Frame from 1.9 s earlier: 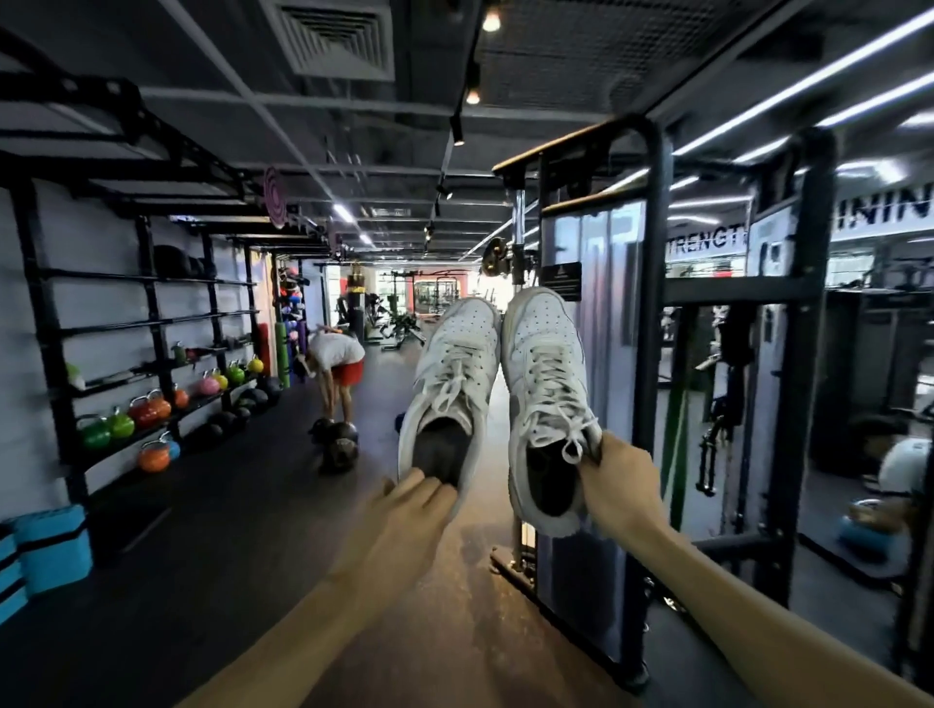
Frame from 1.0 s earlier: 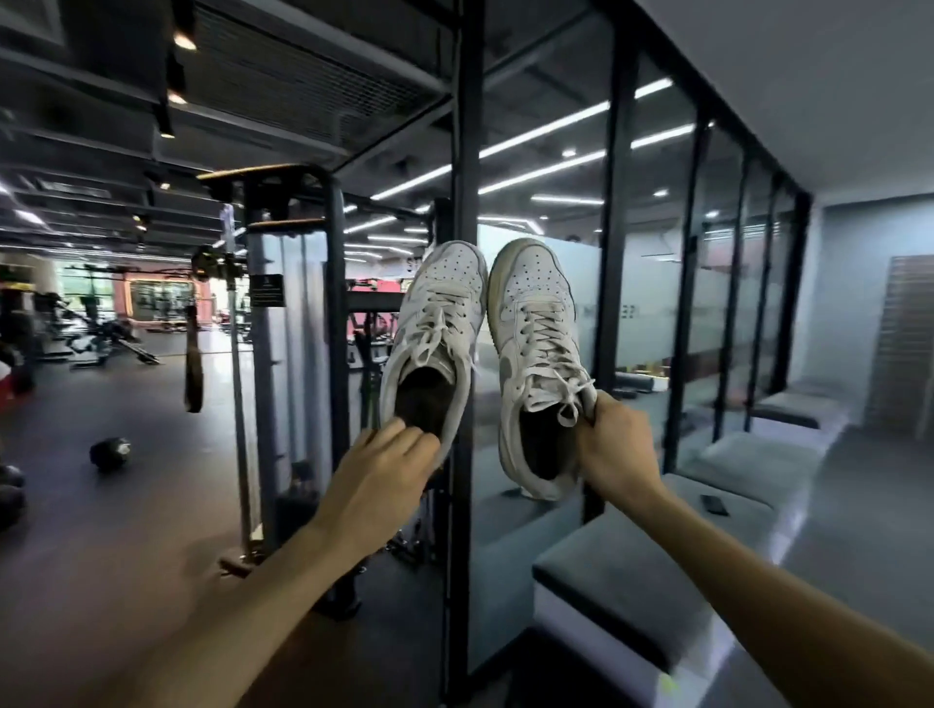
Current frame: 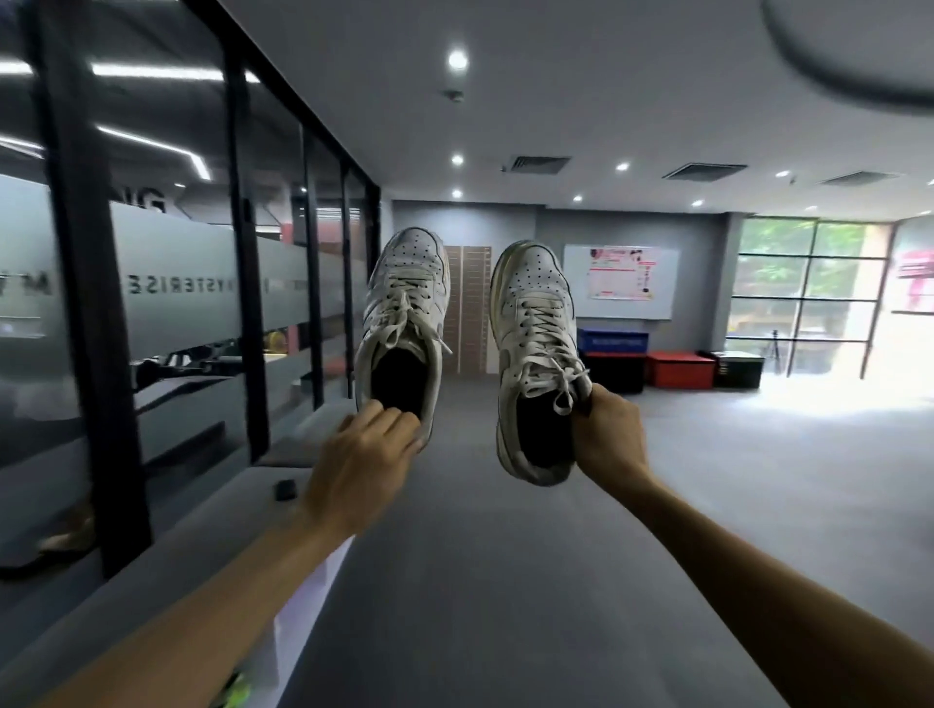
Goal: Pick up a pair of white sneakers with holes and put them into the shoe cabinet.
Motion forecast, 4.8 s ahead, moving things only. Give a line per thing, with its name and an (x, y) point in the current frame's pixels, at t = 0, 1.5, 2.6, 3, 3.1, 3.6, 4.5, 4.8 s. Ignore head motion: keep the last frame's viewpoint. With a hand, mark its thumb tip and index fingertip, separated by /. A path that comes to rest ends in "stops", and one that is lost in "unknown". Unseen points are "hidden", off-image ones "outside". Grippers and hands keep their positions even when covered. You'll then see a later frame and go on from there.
white perforated sneaker: (403, 330) (531, 300) (441, 306) (394, 329) (386, 342) (368, 422) (378, 531) (369, 544)
white perforated sneaker: (536, 362) (566, 311) (452, 314) (398, 338) (388, 350) (365, 424) (382, 527) (374, 539)
left hand: (419, 428)/(408, 440) (532, 329)/(525, 331) (448, 329)/(444, 333) (407, 351)/(404, 356) (400, 362)/(397, 367) (385, 443)/(383, 448) (394, 543)/(395, 546) (384, 556)/(385, 555)
right hand: (588, 398)/(576, 407) (585, 327)/(580, 330) (464, 324)/(464, 327) (412, 345)/(413, 350) (400, 356)/(403, 360) (377, 431)/(380, 434) (391, 526)/(397, 527) (384, 536)/(387, 538)

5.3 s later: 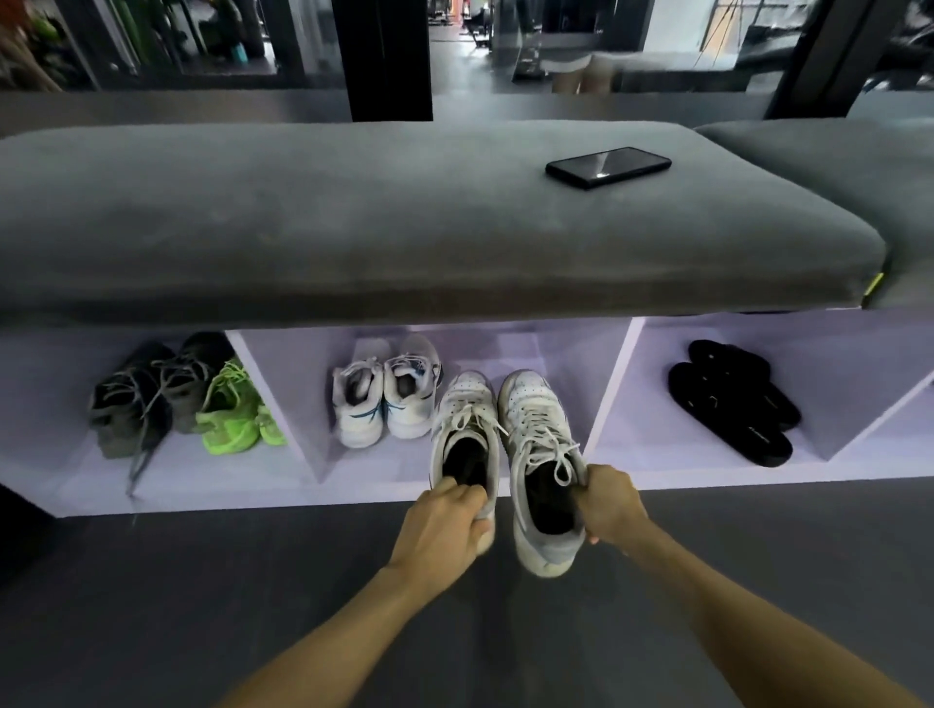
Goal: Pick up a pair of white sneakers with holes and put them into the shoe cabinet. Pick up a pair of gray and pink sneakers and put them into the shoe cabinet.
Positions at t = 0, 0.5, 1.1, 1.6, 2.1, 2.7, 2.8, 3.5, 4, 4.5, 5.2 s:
white perforated sneaker: (466, 442) (471, 427) (469, 416) (469, 398) (471, 374) stops
white perforated sneaker: (543, 469) (532, 455) (525, 434) (524, 409) (520, 386) stops
left hand: (487, 511)/(476, 511) (481, 505)/(476, 486) (490, 466)/(480, 452) (484, 437)/(489, 422) (499, 411)/(484, 389) (500, 425)/(485, 392) (502, 434)/(487, 393) outside unknown
right hand: (584, 488)/(582, 503) (552, 457)/(554, 460) (502, 446)/(532, 414) (505, 449)/(519, 414) (501, 408)/(514, 379) (499, 412)/(512, 375) (501, 421)/(511, 379) outside unknown

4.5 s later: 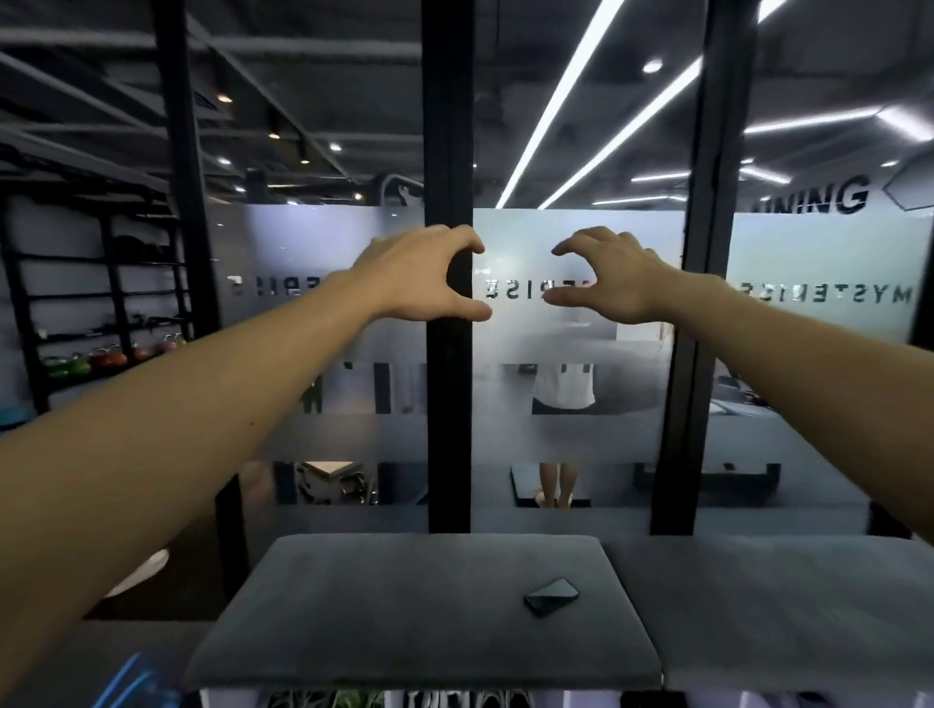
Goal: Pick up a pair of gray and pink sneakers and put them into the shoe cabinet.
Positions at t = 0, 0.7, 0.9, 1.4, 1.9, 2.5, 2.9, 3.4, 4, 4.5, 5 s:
left hand: (488, 315)/(479, 251) outside outside outside outside outside outside outside outside (51, 320)/(60, 312) (86, 345)/(98, 340)
right hand: (542, 297)/(551, 255) (16, 447)/(110, 372) outside outside outside outside outside outside outside/(10, 307) (73, 316)/(86, 313) (107, 344)/(119, 341)

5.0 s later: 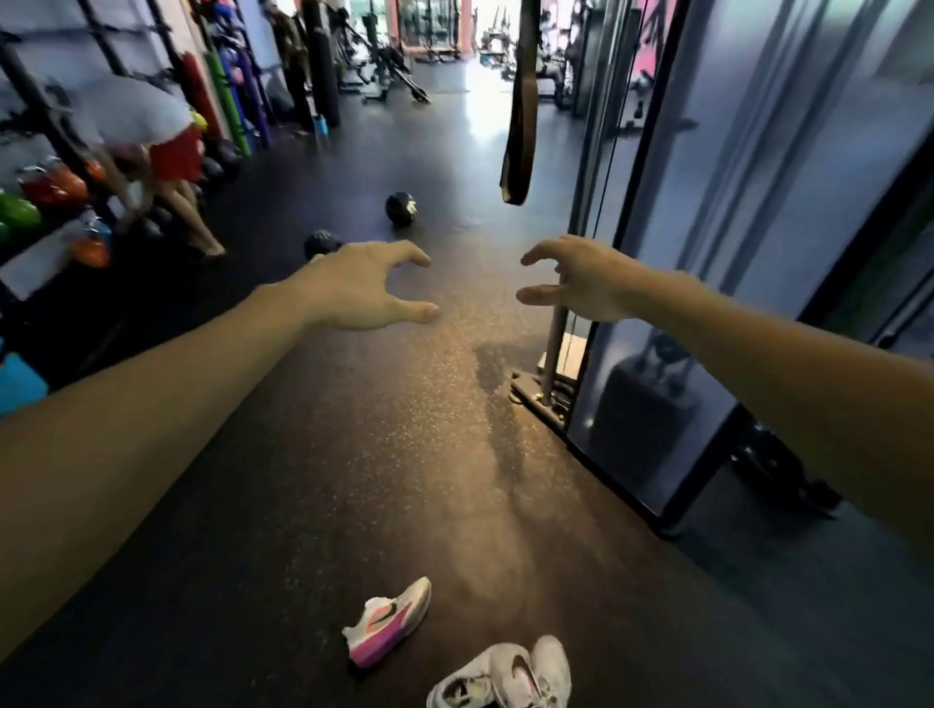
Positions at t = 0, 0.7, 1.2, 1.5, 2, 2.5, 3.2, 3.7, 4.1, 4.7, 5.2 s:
gray and pink sneaker: (388, 623) (388, 623) (388, 623) (388, 623) (392, 617) (394, 627) (416, 631) (417, 589) (445, 531) (463, 315) (475, 86)
gray and pink sneaker: (515, 679) (515, 679) (515, 679) (515, 679) outside outside (523, 703) (519, 649) (508, 560) (541, 346) (605, 123)
left hand: (444, 319)/(433, 271) (446, 518)/(445, 490) (408, 616)/(409, 602) (395, 641)/(397, 628) (374, 637)/(361, 619) (374, 651)/(360, 644) (403, 656)/(392, 656) (405, 615)/(395, 615) (432, 557)/(422, 560) (452, 367)/(439, 369) (482, 157)/(475, 164)
right hand: (515, 298)/(520, 264) (506, 515)/(514, 496) (522, 678)/(518, 650) outside/(520, 689) outside/(526, 683) outside/(544, 704) outside (538, 660)/(538, 672) (522, 574)/(523, 584) (561, 376)/(559, 380) (631, 170)/(639, 159)

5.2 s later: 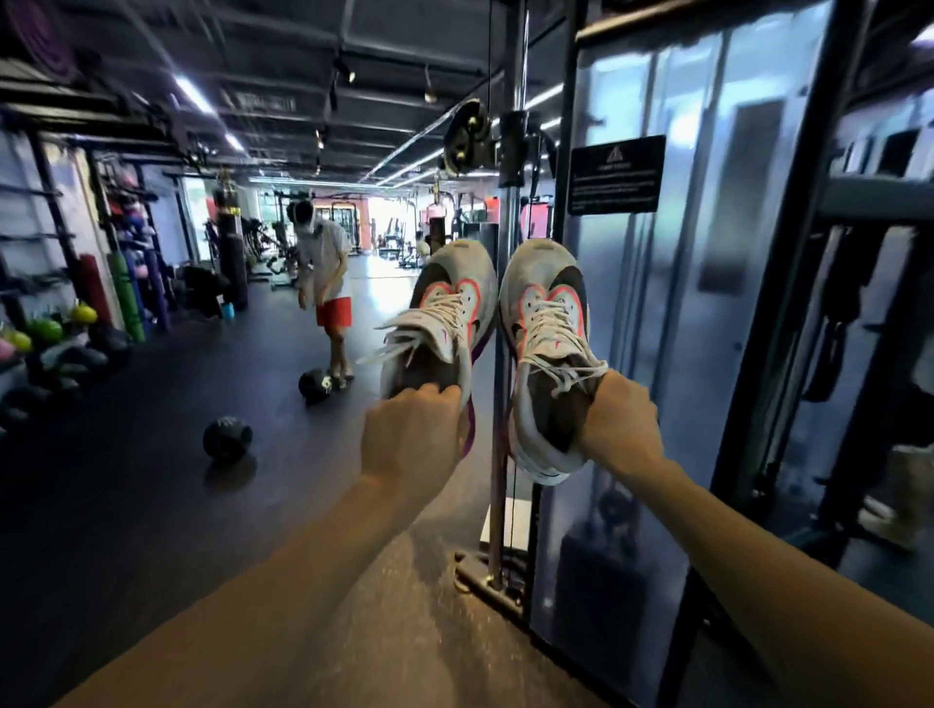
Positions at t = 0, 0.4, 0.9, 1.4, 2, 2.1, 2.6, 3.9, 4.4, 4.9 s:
gray and pink sneaker: (438, 336) (599, 252) hidden hidden hidden hidden hidden hidden hidden hidden
gray and pink sneaker: (550, 358) (767, 286) hidden hidden hidden hidden hidden hidden hidden hidden
left hand: (459, 401)/(451, 406) (601, 378)/(597, 386) unknown
right hand: (588, 401)/(592, 391) (857, 337)/(866, 335) unknown

